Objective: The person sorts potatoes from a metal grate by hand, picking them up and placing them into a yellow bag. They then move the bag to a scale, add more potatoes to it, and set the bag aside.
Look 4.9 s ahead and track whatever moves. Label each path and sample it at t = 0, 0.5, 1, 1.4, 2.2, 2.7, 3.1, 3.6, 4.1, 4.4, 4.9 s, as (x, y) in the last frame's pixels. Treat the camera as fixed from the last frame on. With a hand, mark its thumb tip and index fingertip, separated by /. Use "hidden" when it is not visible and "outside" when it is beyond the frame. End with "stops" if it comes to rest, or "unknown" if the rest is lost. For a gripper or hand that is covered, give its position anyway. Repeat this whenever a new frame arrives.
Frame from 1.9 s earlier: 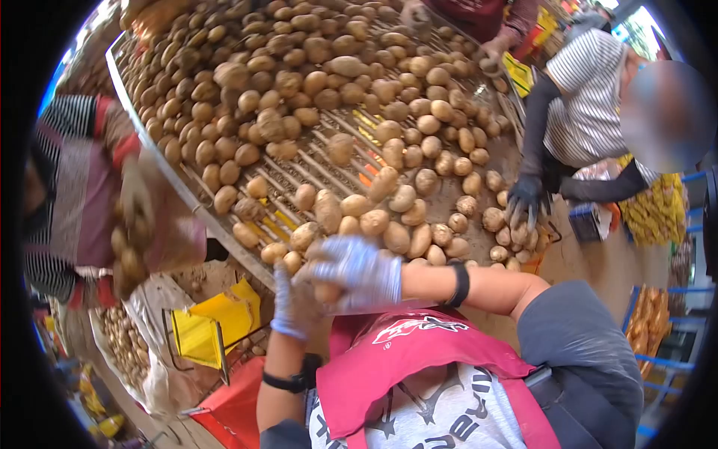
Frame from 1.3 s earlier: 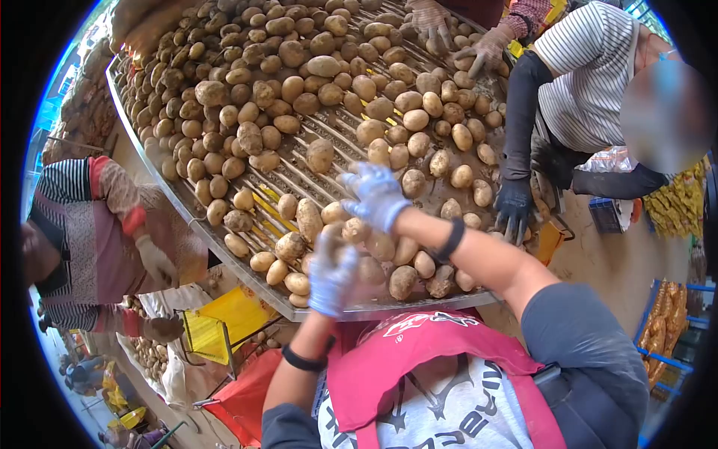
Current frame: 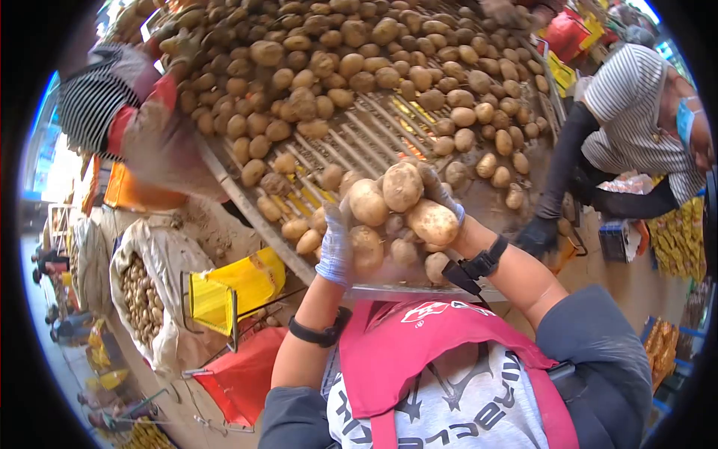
handful of large potatoes: (393, 211) (193, 322) hidden hidden hidden hidden hidden hidden hidden hidden hidden
pale oval potato: (432, 222) (238, 374) (248, 310) (323, 293) (386, 283) (424, 276) (440, 271) (447, 273) (448, 260) (458, 237) (448, 235)
left hand: (324, 199)/(371, 193) (209, 362)/(214, 343) (232, 303)/(238, 277) (302, 269)/(320, 271) (384, 264)/(377, 248) (416, 251)/(417, 246) (431, 263)/(425, 237) (433, 274)/(427, 245) (446, 261)/(445, 244) (452, 274)/(436, 241) (440, 298)/(428, 303)
right hand: (428, 159)/(384, 182) (188, 317)/(189, 321) (265, 325)/(257, 286) (322, 315)/(329, 291) (380, 275)/(380, 236) (414, 289)/(415, 247) (429, 263)/(421, 243) (446, 274)/(433, 266) (448, 260)/(440, 243) (465, 239)/(471, 213) (372, 221)/(376, 202)

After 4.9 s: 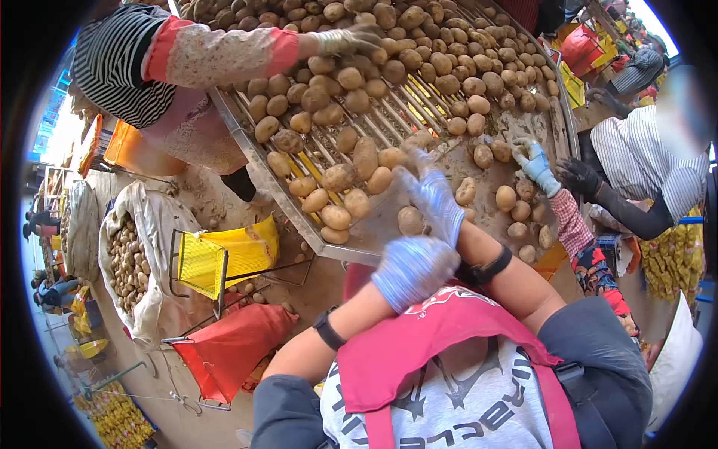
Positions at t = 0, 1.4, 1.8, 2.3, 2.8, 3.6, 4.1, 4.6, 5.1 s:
handful of potatoes: hidden (424, 243) (449, 254) (328, 211) (300, 236) (253, 280) (189, 380) hidden hidden
left hand: (453, 255)/(441, 259) (415, 232)/(414, 225) (449, 242)/(437, 239) (359, 241)/(351, 226) (339, 225)/(338, 207) (231, 276)/(247, 260) (190, 404)/(192, 382) (264, 241)/(262, 228) (376, 187)/(373, 159)
right hand: (393, 169)/(394, 159) (424, 223)/(419, 223) (440, 199)/(424, 222) (418, 208)/(415, 190) (390, 199)/(383, 177) (262, 227)/(254, 204) (156, 380)/(151, 359) (407, 232)/(395, 210) (385, 137)/(384, 122)

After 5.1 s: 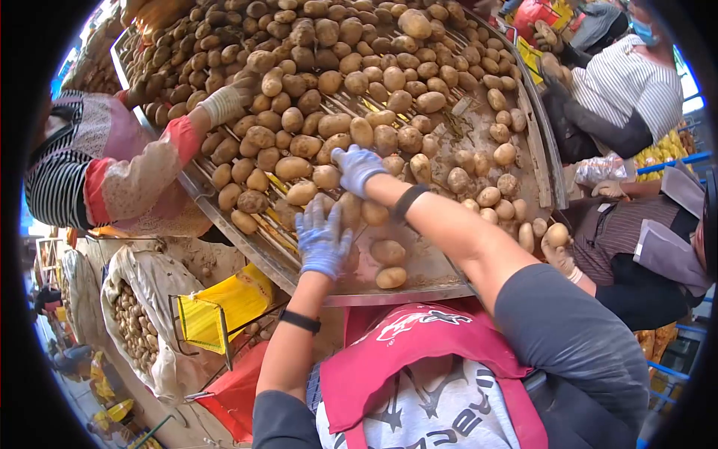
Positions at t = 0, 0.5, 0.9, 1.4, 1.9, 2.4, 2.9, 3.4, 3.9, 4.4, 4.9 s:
handful of small potatoes: hidden hidden (361, 248) (301, 311) (258, 372) hidden hidden hidden hidden hidden hidden
left hand: (343, 231)/(334, 204) (336, 219)/(331, 203) (333, 235)/(366, 224) (282, 284)/(306, 276) (236, 364)/(248, 355) (196, 417)/(200, 416) (281, 363)/(277, 352) (282, 331)/(316, 316) (156, 343)/(159, 336) (305, 273)/(311, 265) (394, 213)/(398, 209)
right hand: (343, 174)/(339, 158) (403, 177)/(408, 162) (362, 263)/(354, 244) (300, 257)/(302, 243) (364, 299)/(361, 277) (343, 313)/(348, 289) (496, 254)/(525, 228) (329, 363)/(296, 344) (334, 307)/(324, 276) (397, 179)/(392, 164) (428, 144)/(429, 115)

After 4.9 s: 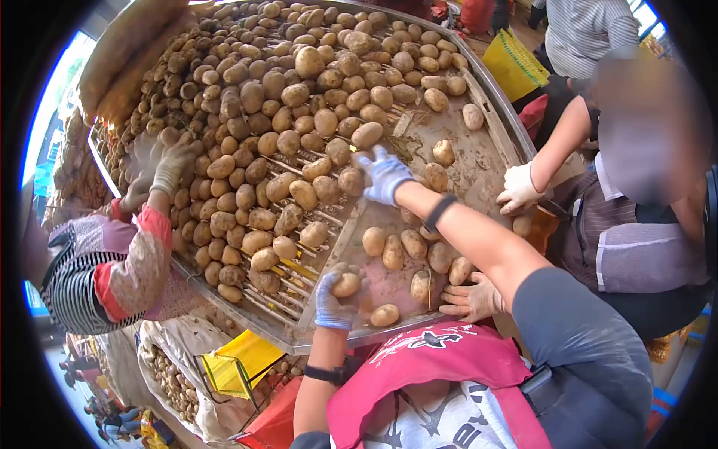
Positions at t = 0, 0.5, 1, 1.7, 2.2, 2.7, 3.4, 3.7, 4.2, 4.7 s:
handful of three potatoes: (346, 284) (353, 296) (285, 386) outside hidden hidden hidden hidden hidden hidden
handful of oblong potatoes: hidden hidden hidden hidden (259, 268) (262, 254) (229, 307) (247, 307) (209, 402) hidden
left hand: (337, 272)/(343, 265) (326, 259)/(361, 253) (257, 375)/(277, 366) outside (261, 278)/(238, 263) (278, 268)/(255, 249) (212, 308)/(221, 285) (223, 313)/(240, 287) (214, 404)/(208, 384) (227, 315)/(232, 302)
right hand: (363, 187)/(359, 155) (358, 235)/(355, 209) (327, 330)/(318, 309) (327, 342)/(317, 317) (307, 262)/(286, 242) (284, 199)/(277, 185) (256, 260)/(248, 247) (244, 293)/(241, 278) (211, 406)/(197, 383) (308, 218)/(304, 202)

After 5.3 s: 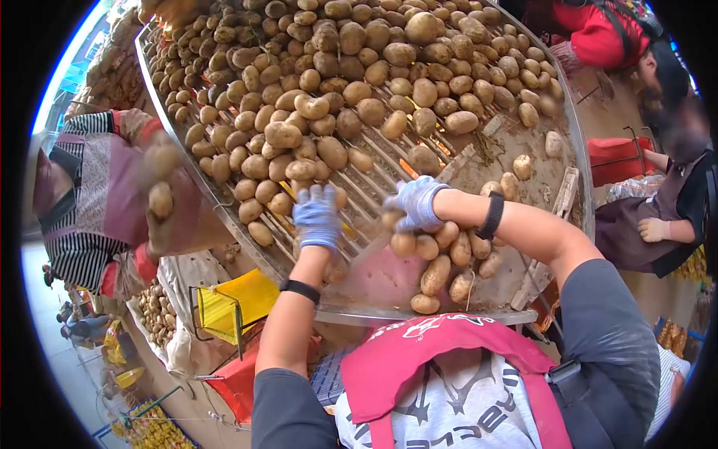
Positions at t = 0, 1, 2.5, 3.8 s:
handful of brown potatoes: hidden (357, 282) (303, 355) hidden
left hand: (334, 210)/(330, 189) (348, 277)/(351, 247) (286, 328)/(322, 333) (399, 278)/(393, 261)
right hand: (402, 217)/(393, 199) (350, 241)/(349, 230) (288, 325)/(277, 326) (460, 304)/(464, 295)

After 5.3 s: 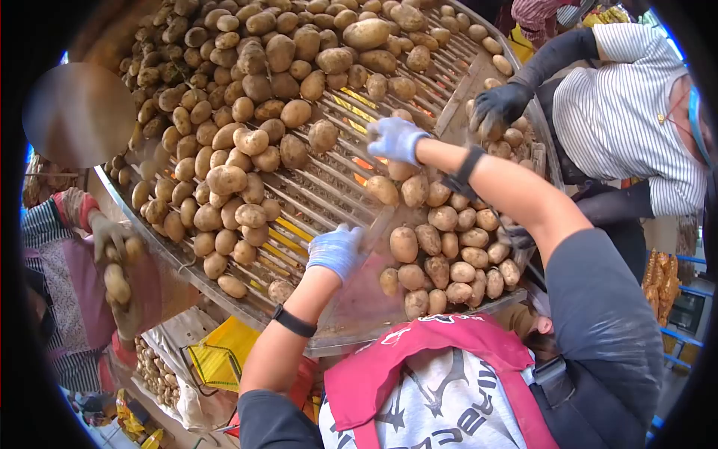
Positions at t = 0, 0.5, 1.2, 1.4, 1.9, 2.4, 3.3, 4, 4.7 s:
pale potato: hidden (306, 342) outside outside hidden hidden hidden hidden hidden
round brown potato: hidden (327, 344) outside outside hidden hidden hidden hidden hidden
long potato: hidden hidden hidden hidden hidden hidden hidden (299, 174) (359, 284)
left hand: (364, 252)/(359, 240) (282, 308)/(307, 296) (317, 446)/(322, 443) outside (208, 392)/(208, 378) (297, 285)/(282, 266) (297, 263)/(274, 248) (313, 232)/(282, 200) (361, 286)/(342, 259)
right hand: (375, 151)/(370, 138) (311, 348)/(284, 323) outside outside (317, 342)/(306, 319) (394, 286)/(389, 271) (361, 230)/(351, 202) (306, 188)/(293, 161) (376, 305)/(357, 273)

